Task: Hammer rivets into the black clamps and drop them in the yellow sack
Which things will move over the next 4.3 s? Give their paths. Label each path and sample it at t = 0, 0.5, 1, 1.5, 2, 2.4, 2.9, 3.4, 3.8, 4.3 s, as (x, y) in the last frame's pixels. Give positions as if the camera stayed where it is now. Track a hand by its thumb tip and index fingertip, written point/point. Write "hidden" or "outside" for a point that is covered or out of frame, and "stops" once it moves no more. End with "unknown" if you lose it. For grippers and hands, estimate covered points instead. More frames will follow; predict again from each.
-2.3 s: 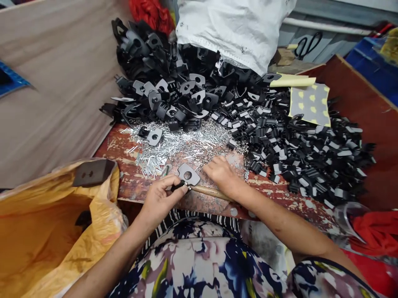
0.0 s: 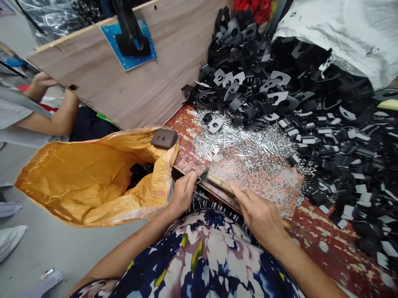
small wooden-handled hammer: (231, 190) (234, 187) (258, 193) stops
black clamp with holed plate: hidden hidden hidden (253, 174) (239, 174) (264, 183) (256, 188) (252, 190) (252, 186) (264, 186)
small black clamp lever piece: hidden hidden hidden hidden hidden (264, 189) (255, 195) (251, 196) (247, 193) (260, 194)
right hand: (250, 201)/(237, 183) (243, 198)/(234, 182) (270, 133)/(266, 126) (247, 170)/(242, 166) (305, 162)/(294, 156) (275, 180)/(266, 175) (260, 192)/(253, 184) (254, 197)/(248, 189) (270, 186)/(264, 184) (269, 196)/(266, 196)

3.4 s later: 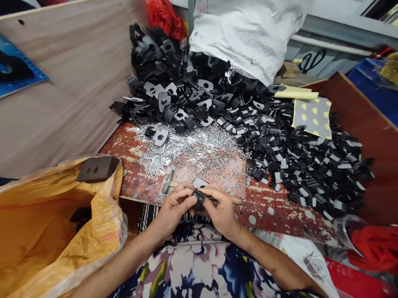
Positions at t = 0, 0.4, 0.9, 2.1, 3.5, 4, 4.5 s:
black clamp with holed plate: (199, 191) (198, 188) (206, 184) (189, 180) hidden hidden (139, 230)
small black clamp lever piece: (198, 198) (195, 197) (204, 193) (180, 189) hidden hidden hidden
left hand: (199, 197)/(201, 201) (195, 198)/(197, 201) (208, 192)/(201, 201) (178, 180)/(182, 187) unknown
right hand: (203, 196)/(195, 192) (218, 180)/(214, 180) (211, 191)/(210, 193) (225, 170)/(222, 170) unknown

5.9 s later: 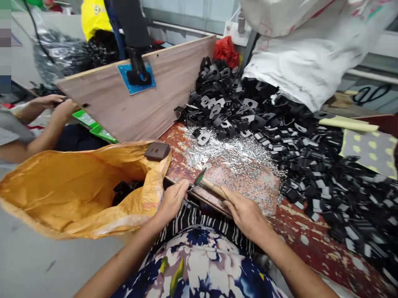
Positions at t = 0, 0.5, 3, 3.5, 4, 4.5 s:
small wooden-handled hammer: (223, 194) (238, 199) stops
black clamp with holed plate: hidden hidden (204, 188) (230, 191) (245, 188) (239, 188)
small black clamp lever piece: hidden hidden hidden (251, 190) (246, 194) (237, 193)
left hand: (188, 182)/(190, 190) (155, 183)/(155, 182) (199, 187)/(204, 192) (228, 194)/(224, 199) (250, 194)/(248, 197) (239, 195)/(236, 199)
right hand: (230, 200)/(221, 187) (251, 140)/(246, 136) (261, 181)/(264, 175) (252, 190)/(250, 183) (252, 191)/(242, 185) (241, 198)/(233, 189)

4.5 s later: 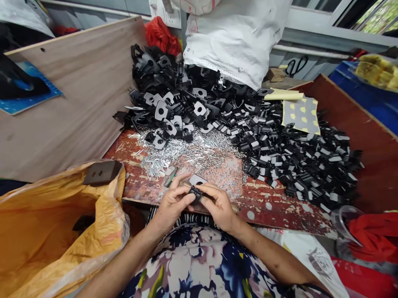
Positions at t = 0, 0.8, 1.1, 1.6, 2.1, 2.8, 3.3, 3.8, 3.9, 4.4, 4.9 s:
black clamp with holed plate: (197, 187) (190, 183) (191, 183) (204, 182) (194, 179) (202, 190) (192, 183) (182, 182) (182, 182) (182, 179) (138, 207)
small black clamp lever piece: (195, 193) (189, 191) (189, 191) (203, 190) hidden hidden (185, 190) hidden hidden hidden hidden
left hand: (197, 196)/(197, 199) (193, 193)/(191, 195) (191, 194)/(189, 196) (210, 187)/(204, 195) (201, 189)/(195, 199) (205, 208)/(199, 214) (184, 185)/(180, 192) (179, 177)/(181, 183) (179, 177)/(181, 183) (178, 179)/(179, 184) (143, 207)/(148, 199)
right hand: (201, 196)/(191, 191) (228, 158)/(228, 160) (232, 158)/(234, 160) (220, 166)/(220, 164) (207, 189)/(208, 185) (208, 204)/(210, 196) (220, 169)/(215, 171) (186, 183)/(187, 187) (185, 184)/(186, 187) (183, 188)/(184, 195) (191, 198)/(194, 194)

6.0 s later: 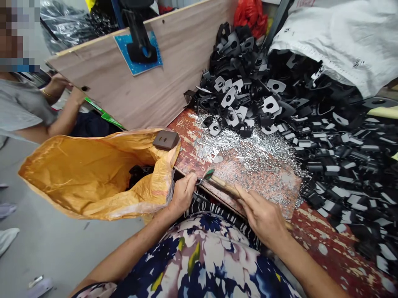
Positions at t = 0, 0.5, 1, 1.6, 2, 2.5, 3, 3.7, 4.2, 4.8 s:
small wooden-handled hammer: (235, 192) (239, 188) (250, 191) stops
black clamp with holed plate: hidden hidden (250, 124) (231, 167) (233, 171) (260, 193) (269, 190) (261, 184) (260, 185) (251, 177)
small black clamp lever piece: hidden hidden hidden hidden (282, 185) (292, 182) (269, 197) (257, 192) (252, 189) (242, 182)
left hand: (196, 175)/(194, 187) (193, 174)/(195, 179) (179, 176)/(182, 169) (232, 175)/(221, 180) (230, 175)/(223, 179) (259, 196)/(252, 199) (273, 198)/(270, 199) (259, 192)/(254, 194) (260, 193)/(247, 197) (247, 180)/(238, 183)
right hand: (246, 201)/(236, 184) (244, 195)/(238, 184) (254, 131)/(249, 122) (324, 169)/(308, 160) (294, 184)/(287, 176) (298, 186)/(285, 174) (275, 196)/(268, 184) (284, 177)/(280, 178) (281, 182)/(271, 180) (279, 190)/(268, 187)

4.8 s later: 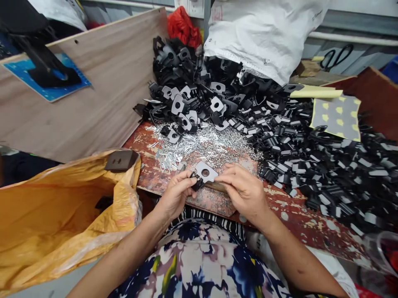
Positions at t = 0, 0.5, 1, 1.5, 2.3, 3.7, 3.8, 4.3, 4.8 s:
small wooden-handled hammer: (215, 185) (215, 185) (215, 185) (215, 185) (205, 183) (214, 185) stops
black clamp with holed plate: (203, 175) (199, 176) (201, 174) (190, 177) (158, 195) (31, 218) hidden hidden hidden
black clamp with holed plate: hidden hidden hidden hidden hidden hidden hidden (195, 127) (193, 159)
small black clamp lever piece: (197, 182) (192, 184) (188, 184) (183, 185) hidden hidden hidden hidden hidden
left hand: (199, 179)/(194, 184) (191, 177)/(193, 182) (195, 176)/(197, 181) (190, 194)/(187, 187) (158, 193)/(164, 196) (50, 199)/(49, 197) (79, 198)/(83, 191) (166, 173)/(163, 160) (190, 162)/(190, 164)
right hand: (225, 180)/(214, 180) (217, 181)/(204, 182) (203, 186)/(197, 191) (196, 189)/(187, 194) (208, 190)/(211, 186) (207, 157)/(202, 155) (196, 137)/(192, 131) (203, 125)/(200, 122) (252, 127)/(252, 125)

